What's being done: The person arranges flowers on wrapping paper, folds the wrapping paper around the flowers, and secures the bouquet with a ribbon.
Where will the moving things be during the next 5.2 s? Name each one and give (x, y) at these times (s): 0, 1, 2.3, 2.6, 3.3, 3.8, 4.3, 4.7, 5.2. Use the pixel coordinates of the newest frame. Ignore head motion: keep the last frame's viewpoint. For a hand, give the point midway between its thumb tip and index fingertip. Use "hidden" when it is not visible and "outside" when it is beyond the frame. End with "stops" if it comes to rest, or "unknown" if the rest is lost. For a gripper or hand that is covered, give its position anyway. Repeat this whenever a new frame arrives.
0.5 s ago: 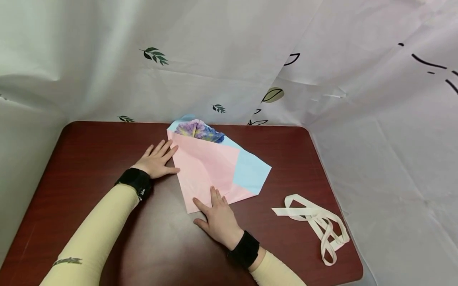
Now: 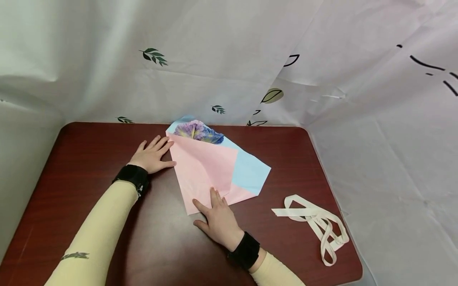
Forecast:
left hand: (173, 152) (165, 141) (200, 201) unknown
right hand: (192, 213) (193, 213) (215, 201) (205, 182) unknown

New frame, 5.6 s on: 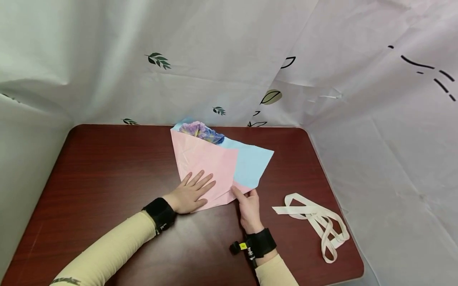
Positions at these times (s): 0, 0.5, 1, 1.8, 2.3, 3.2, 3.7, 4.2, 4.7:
flower bouquet in pink and blue wrapping paper: (212, 164) (201, 162) (198, 162) (194, 162) (191, 163) (190, 164) (189, 164) (193, 165) (194, 171)
left hand: (211, 193) (210, 194) (206, 197) (206, 198) (201, 197) unknown
right hand: (237, 185) (220, 185) (214, 186) (203, 196) (205, 197) (200, 197) (201, 198) (201, 207) (208, 211)

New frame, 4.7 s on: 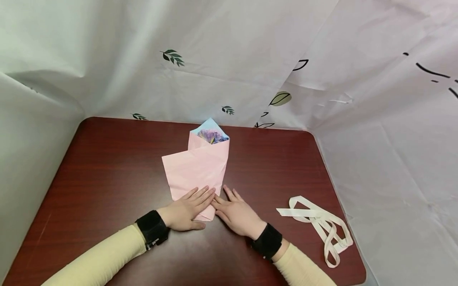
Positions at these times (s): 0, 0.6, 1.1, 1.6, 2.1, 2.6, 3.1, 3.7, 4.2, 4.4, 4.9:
left hand: (210, 213) (210, 227) (210, 226) unknown
right hand: (213, 208) (225, 191) (227, 171) (225, 158) (225, 158) (230, 148) (225, 158) (220, 161) (225, 152) (225, 147) (227, 144)

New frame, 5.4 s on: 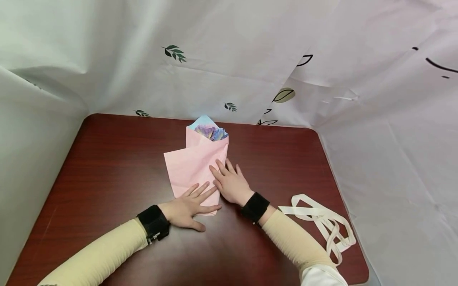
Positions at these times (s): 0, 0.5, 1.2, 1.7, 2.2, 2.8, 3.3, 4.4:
left hand: (213, 220) (208, 179) (198, 172) (198, 188) (198, 189) (196, 187) (185, 171) (192, 165)

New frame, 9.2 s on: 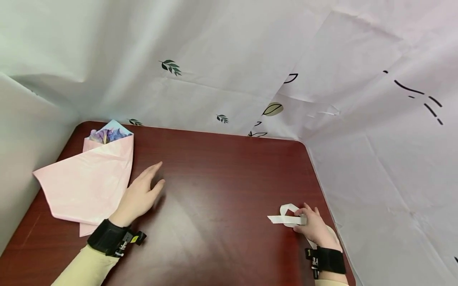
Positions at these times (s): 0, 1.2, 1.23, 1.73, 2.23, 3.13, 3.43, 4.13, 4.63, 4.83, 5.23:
cream ribbon: (303, 226) (222, 209) (221, 209) (207, 207) (217, 210) (220, 221) (228, 194) (227, 188) (223, 188) stops
left hand: (161, 172) (214, 181) (214, 181) (178, 169) (161, 183) (190, 189) (175, 190) (160, 186) (157, 209) (153, 217) (157, 219)
right hand: (297, 225) (218, 182) (216, 182) (246, 175) (280, 190) (276, 198) (296, 200) (287, 194) (251, 195) (250, 196) (243, 199)

